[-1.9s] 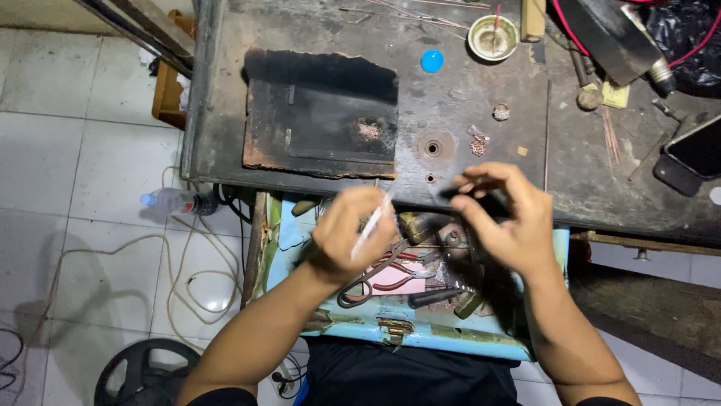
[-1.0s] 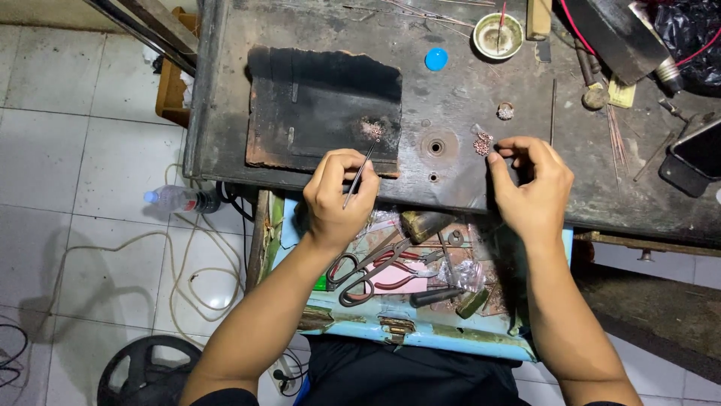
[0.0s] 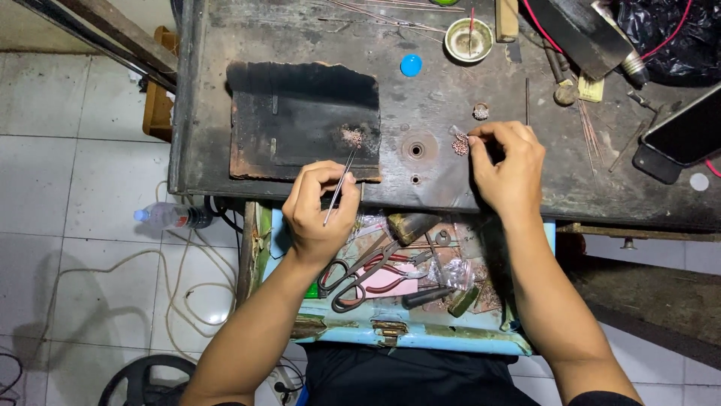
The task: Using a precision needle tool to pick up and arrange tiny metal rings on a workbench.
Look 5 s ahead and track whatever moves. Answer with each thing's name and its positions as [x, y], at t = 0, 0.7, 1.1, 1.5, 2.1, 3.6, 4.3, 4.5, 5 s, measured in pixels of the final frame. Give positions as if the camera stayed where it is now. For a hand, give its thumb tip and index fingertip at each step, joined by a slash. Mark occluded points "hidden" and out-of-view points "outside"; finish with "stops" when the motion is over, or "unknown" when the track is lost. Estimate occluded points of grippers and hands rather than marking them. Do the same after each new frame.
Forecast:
metal tweezers: [339, 186] [364, 218] [363, 222] [365, 221] [363, 221] [329, 180] stops
tiny copper ring: hidden [431, 200] [419, 208] [419, 208] [416, 208] hidden hidden hidden hidden
left hand: [344, 171]/[341, 179] [378, 215]/[372, 214] [377, 218]/[372, 218] [378, 218]/[373, 218] [377, 217]/[371, 218] [335, 171]/[332, 173] stops
right hand: [473, 139]/[473, 136] [432, 201]/[446, 206] [425, 215]/[451, 224] [422, 213]/[450, 226] [419, 209]/[424, 211] [451, 174]/[455, 177] [460, 163]/[463, 169] stops

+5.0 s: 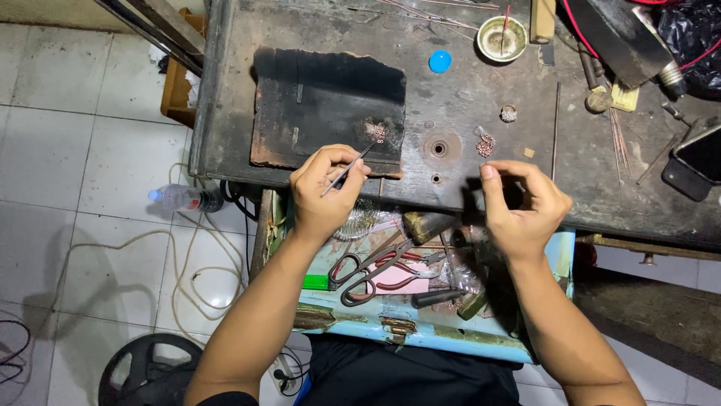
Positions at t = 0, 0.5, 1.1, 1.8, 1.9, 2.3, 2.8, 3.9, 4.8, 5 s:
metal tweezers: [348, 169] [363, 187] [365, 184] [361, 185] [361, 185] [363, 187] [374, 196] [390, 208] stops
tiny copper ring: hidden hidden hidden hidden hidden hidden [461, 185] [445, 200] stops
left hand: [356, 161]/[353, 163] [374, 172]/[376, 173] [375, 171]/[376, 173] [375, 171]/[369, 177] [375, 172]/[367, 176] [376, 173]/[370, 177] [392, 193]/[385, 194] [400, 208]/[396, 207] stops
right hand: [488, 162]/[490, 167] [493, 158]/[493, 166] [495, 158]/[493, 163] [503, 145]/[503, 139] [500, 142]/[496, 136] [497, 142]/[494, 137] [471, 188]/[467, 187] [450, 201]/[464, 202] stops

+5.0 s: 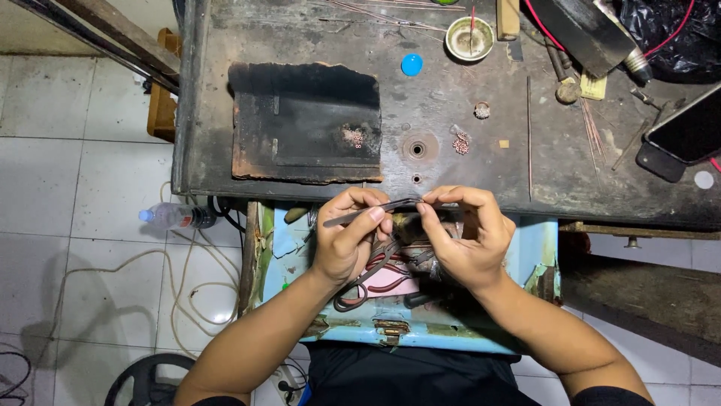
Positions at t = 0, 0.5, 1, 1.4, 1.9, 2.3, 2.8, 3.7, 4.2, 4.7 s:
metal tweezers: [368, 211] [324, 179] stops
tiny copper ring: [419, 200] [346, 147] hidden hidden hidden hidden hidden hidden hidden hidden
left hand: [379, 210]/[376, 208] [330, 168]/[327, 172] stops
right hand: [422, 201]/[443, 200] [447, 178]/[471, 171] [463, 164]/[483, 160] [464, 163]/[484, 159] [463, 163]/[483, 159] [460, 163]/[481, 159] [461, 164]/[482, 157] [462, 162]/[480, 157] stops

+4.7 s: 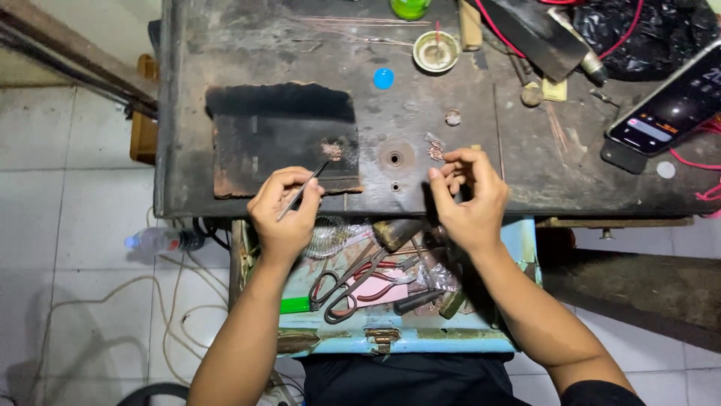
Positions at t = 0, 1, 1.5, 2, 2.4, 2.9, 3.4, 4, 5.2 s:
metal tweezers: [302, 192] [299, 196] [293, 195] [295, 193] [295, 193] [304, 199] [343, 229] [349, 246] [355, 259]
tiny copper ring: hidden hidden hidden hidden hidden hidden [409, 210] [406, 224] [404, 231]
left hand: [310, 179]/[308, 182] [308, 183]/[302, 188] [301, 182]/[295, 187] [302, 179]/[297, 184] [303, 179]/[297, 185] [315, 186]/[310, 188] [354, 228]/[349, 226] [365, 246]/[354, 242] [376, 257]/[368, 257]
right hand: [436, 168]/[448, 160] [447, 153]/[447, 149] [444, 151]/[445, 149] [446, 150]/[448, 150] [459, 147]/[461, 148] [451, 151]/[451, 151] [418, 208]/[422, 208] [412, 224]/[428, 222] [414, 224]/[430, 222]

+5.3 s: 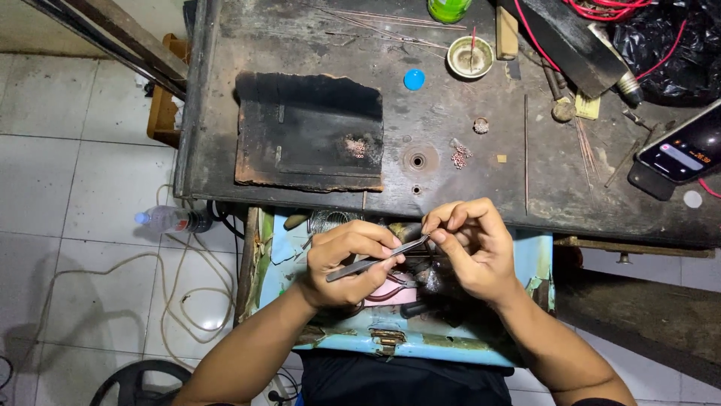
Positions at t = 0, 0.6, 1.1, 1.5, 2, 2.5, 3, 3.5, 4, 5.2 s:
metal tweezers: [376, 258] [328, 185] [331, 183] [330, 186] [325, 190] [357, 230] [315, 201] [313, 197] [337, 215] [376, 226]
tiny copper ring: hidden hidden hidden hidden hidden [436, 197] [439, 196] [443, 194] [447, 193] [425, 217]
left hand: [399, 256]/[391, 257] [332, 171]/[332, 175] [334, 171]/[334, 172] [336, 174]/[334, 174] [333, 177]/[329, 180] [375, 218]/[380, 216] [321, 188]/[329, 185] [317, 186]/[325, 179] [350, 201]/[360, 201] [389, 224]/[380, 223]
right hand: [435, 229]/[451, 227] [484, 165]/[490, 156] [481, 162]/[482, 153] [480, 162]/[482, 153] [479, 158]/[475, 153] [444, 196]/[443, 196] [491, 172]/[493, 174] [493, 169]/[491, 167] [451, 193]/[449, 189] [427, 220]/[450, 212]

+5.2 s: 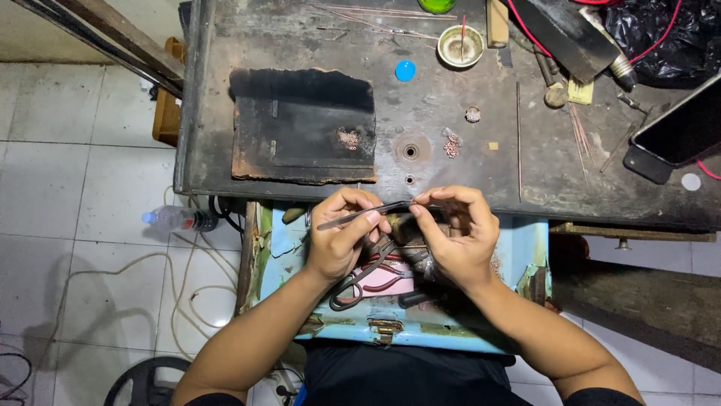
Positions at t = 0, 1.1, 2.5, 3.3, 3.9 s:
metal tweezers: [364, 213] [363, 213] [311, 167] stops
tiny copper ring: [411, 203] [410, 207] [336, 142] hidden hidden
left hand: [376, 211]/[369, 210] [374, 213]/[368, 211] [317, 160]/[316, 161] stops
right hand: [414, 207]/[435, 197] [412, 212]/[444, 205] [458, 159]/[477, 154] stops

